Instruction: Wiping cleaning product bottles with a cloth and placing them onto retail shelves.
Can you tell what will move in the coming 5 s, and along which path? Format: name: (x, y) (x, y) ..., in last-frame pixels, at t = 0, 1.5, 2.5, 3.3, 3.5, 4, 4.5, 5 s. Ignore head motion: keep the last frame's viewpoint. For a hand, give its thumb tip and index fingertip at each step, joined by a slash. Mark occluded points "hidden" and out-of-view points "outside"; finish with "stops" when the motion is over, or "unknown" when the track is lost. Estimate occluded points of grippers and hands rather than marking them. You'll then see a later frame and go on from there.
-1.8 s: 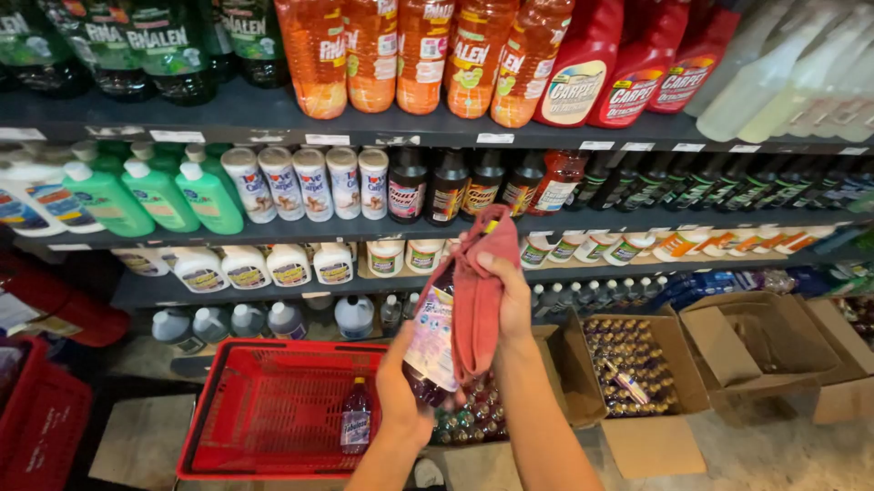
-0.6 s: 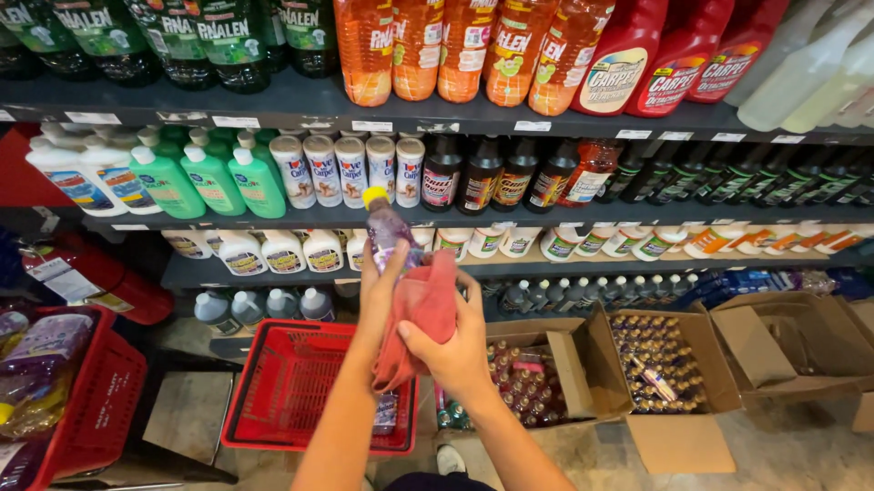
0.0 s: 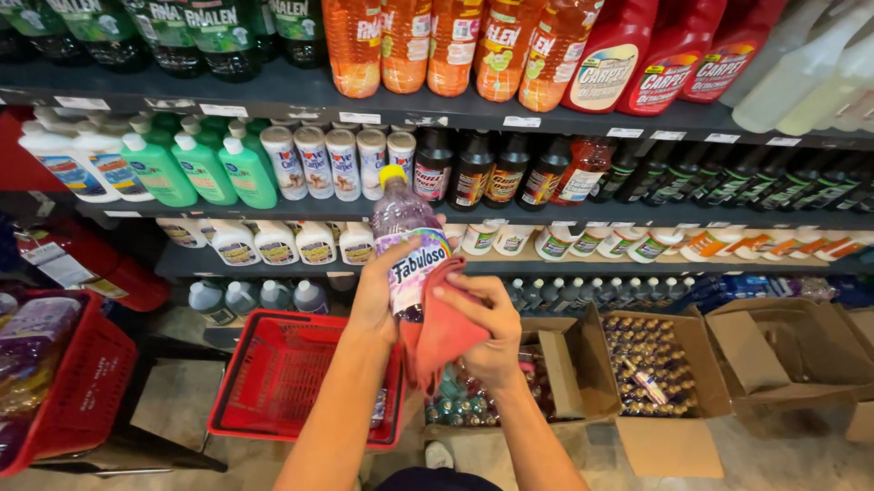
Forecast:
pink-red cloth: (441, 327) (579, 277) (529, 232) (417, 312) (418, 327) (501, 332) (593, 301) (582, 296)
purple Fabuloso bottle: (410, 252) (572, 244) (505, 309) (410, 252) (414, 247) (468, 255) (535, 242) (552, 226)
left hand: (423, 245)/(427, 228) (570, 261)/(566, 238) (481, 286)/(491, 289) (383, 266)/(386, 265) (394, 261)/(413, 258) (444, 257)/(460, 251) (526, 256)/(520, 249) (557, 245)/(547, 227)
right hand: (431, 322)/(439, 291) (560, 253)/(558, 245) (509, 209)/(508, 191) (427, 275)/(451, 250) (421, 317)/(422, 302) (502, 318)/(500, 319) (589, 294)/(580, 292) (589, 271)/(579, 254)

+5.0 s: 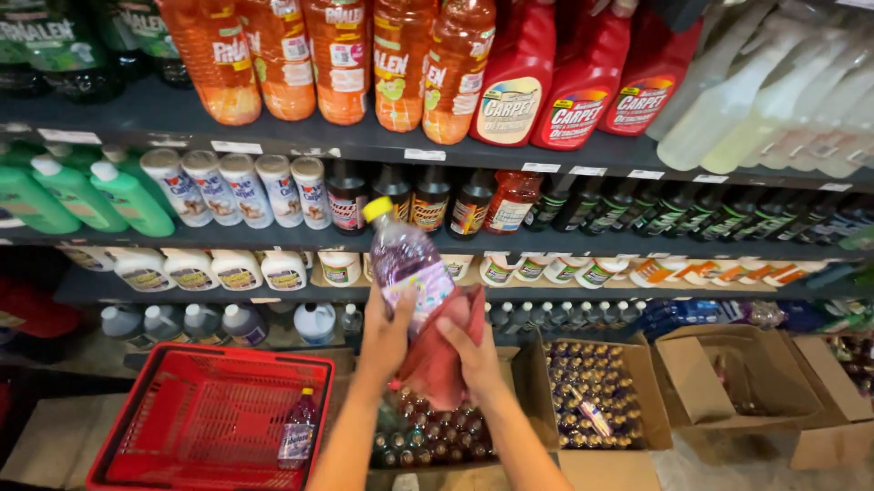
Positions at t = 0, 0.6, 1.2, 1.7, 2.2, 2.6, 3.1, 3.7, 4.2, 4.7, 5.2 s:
pink-red cloth: (440, 352) (424, 255) (335, 99) outside outside outside outside outside outside (346, 192) (326, 272)
purple Fabuloso bottle: (410, 273) (387, 179) outside outside outside outside outside outside outside outside hidden
left hand: (411, 295)/(407, 273) (417, 243)/(389, 198) outside outside outside outside outside outside outside (351, 182)/(355, 146) (317, 254)/(324, 249)
right hand: (444, 325)/(445, 302) (395, 260)/(427, 221) (309, 90)/outside outside outside outside outside outside outside (347, 133)/(373, 129) (332, 287)/(338, 243)

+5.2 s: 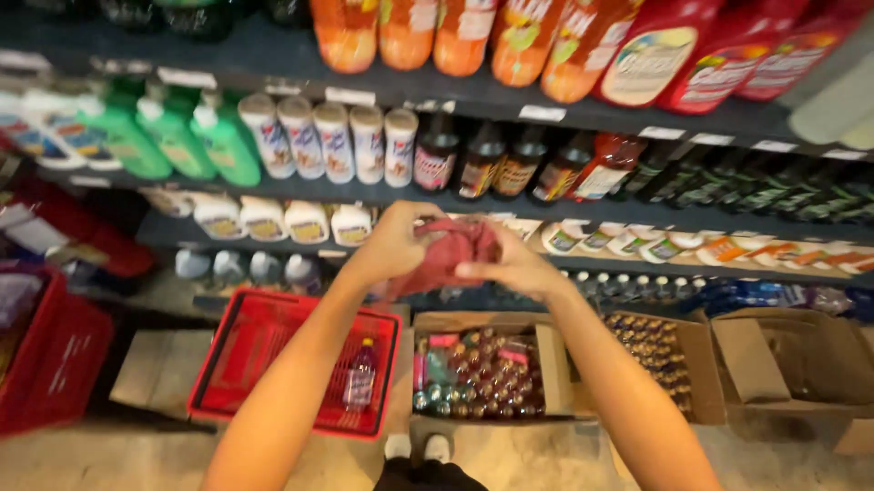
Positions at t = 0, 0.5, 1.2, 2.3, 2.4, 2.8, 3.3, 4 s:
pink-red cloth: (448, 255) (406, 313) (410, 359) (248, 333) (212, 340) (33, 397) outside (71, 452)
purple Fabuloso bottle: (361, 376) (361, 376) (361, 376) (234, 380) (182, 390) outside outside outside
left hand: (441, 235)/(448, 231) (404, 319)/(420, 315) (371, 372)/(379, 372) (279, 381)/(267, 379) (233, 391)/(221, 387) (26, 453)/(59, 452) outside outside
right hand: (458, 273)/(458, 224) (422, 301)/(414, 319) (414, 359)/(406, 359) (235, 355)/(244, 317) (188, 363)/(237, 296) (5, 448)/(53, 335) outside (69, 440)/(90, 351)

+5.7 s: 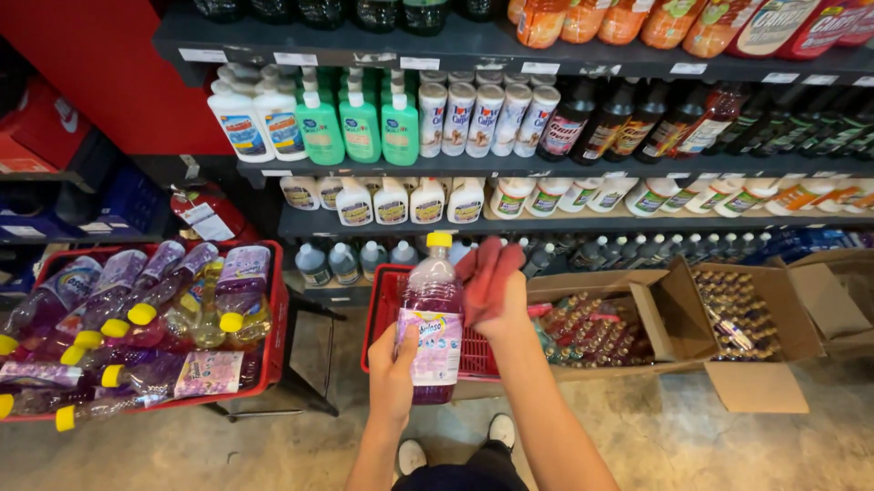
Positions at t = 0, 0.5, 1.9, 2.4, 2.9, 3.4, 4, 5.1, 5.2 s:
pink-red cloth: (488, 277) (493, 267) (423, 288) (496, 252) (569, 223) (582, 180) (580, 195) (606, 177) (597, 178)
purple Fabuloso bottle: (432, 322) (443, 321) (431, 353) (466, 320) (530, 298) (569, 230) (565, 149) (558, 126) (552, 126)
left hand: (413, 332)/(427, 332) (424, 332)/(440, 327) (420, 339)/(429, 333) (473, 334)/(470, 319) (509, 270)/(529, 286) (514, 234)/(543, 226) (563, 167)/(552, 167) (586, 108)/(532, 125) (582, 124)/(526, 126)
right hand: (493, 254)/(481, 261) (527, 250)/(496, 235) (451, 313)/(428, 271) (486, 264)/(488, 260) (568, 239)/(543, 223) (587, 193)/(579, 164) (549, 213)/(564, 159) (555, 208)/(598, 143) (549, 211)/(594, 146)

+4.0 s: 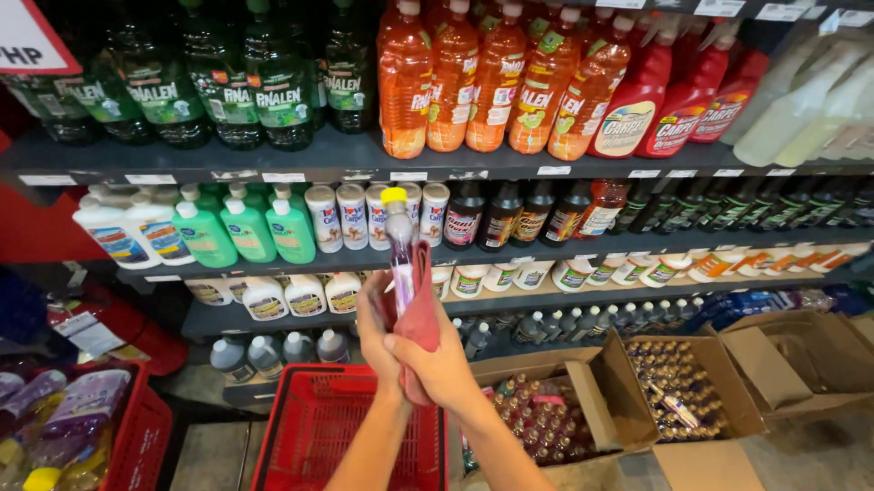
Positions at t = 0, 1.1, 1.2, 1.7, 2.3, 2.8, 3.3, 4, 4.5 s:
pink-red cloth: (419, 322) (426, 311) (421, 310) (419, 344) (400, 332) (397, 363) (468, 312) (566, 159) (581, 61)
purple Fabuloso bottle: (403, 273) (385, 255) (381, 254) (375, 282) (373, 304) (406, 363) (440, 292) (571, 36) outside
left hand: (395, 295)/(401, 286) (409, 237)/(382, 242) (408, 252)/(376, 244) (385, 286)/(375, 276) (366, 316)/(381, 296) (387, 347)/(429, 336) (426, 312)/(437, 307) (571, 93)/(529, 51) outside
right hand: (380, 346)/(407, 281) (369, 350)/(417, 274) (364, 353)/(422, 273) (395, 323)/(406, 325) (386, 342)/(384, 332) (375, 332)/(402, 301) (466, 279)/(463, 281) (543, 137)/(568, 92) (579, 27)/outside

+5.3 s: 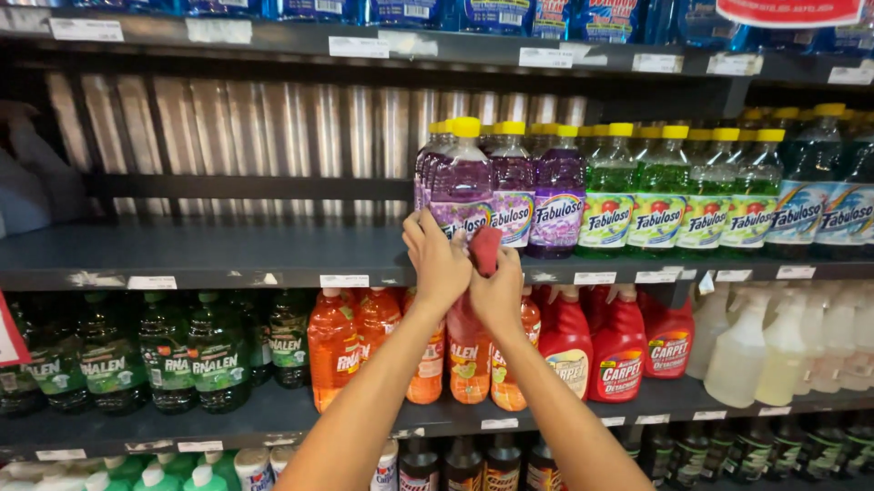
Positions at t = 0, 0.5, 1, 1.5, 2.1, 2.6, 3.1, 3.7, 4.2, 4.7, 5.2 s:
pink-red cloth: (478, 266) (473, 272) (468, 277) (465, 275) (424, 254) (416, 257) (413, 255) (412, 254) (414, 254) (413, 254) (436, 259)
left hand: (466, 236)/(431, 208) (461, 238)/(425, 206) (454, 232)/(420, 202) (453, 230)/(421, 203) (409, 194)/(418, 198) (417, 186)/(423, 193) (427, 197)/(427, 195) (423, 183)/(427, 188) (420, 177)/(427, 187) (413, 168)/(424, 185) (398, 180)/(416, 200)
right hand: (464, 262)/(475, 253) (471, 263)/(480, 244) (464, 264)/(472, 220) (463, 262)/(470, 262) (430, 257)/(434, 251) (414, 254)/(408, 233) (412, 260)/(403, 228) (412, 263)/(404, 228) (412, 260)/(406, 228) (411, 259)/(406, 226) (433, 254)/(439, 207)

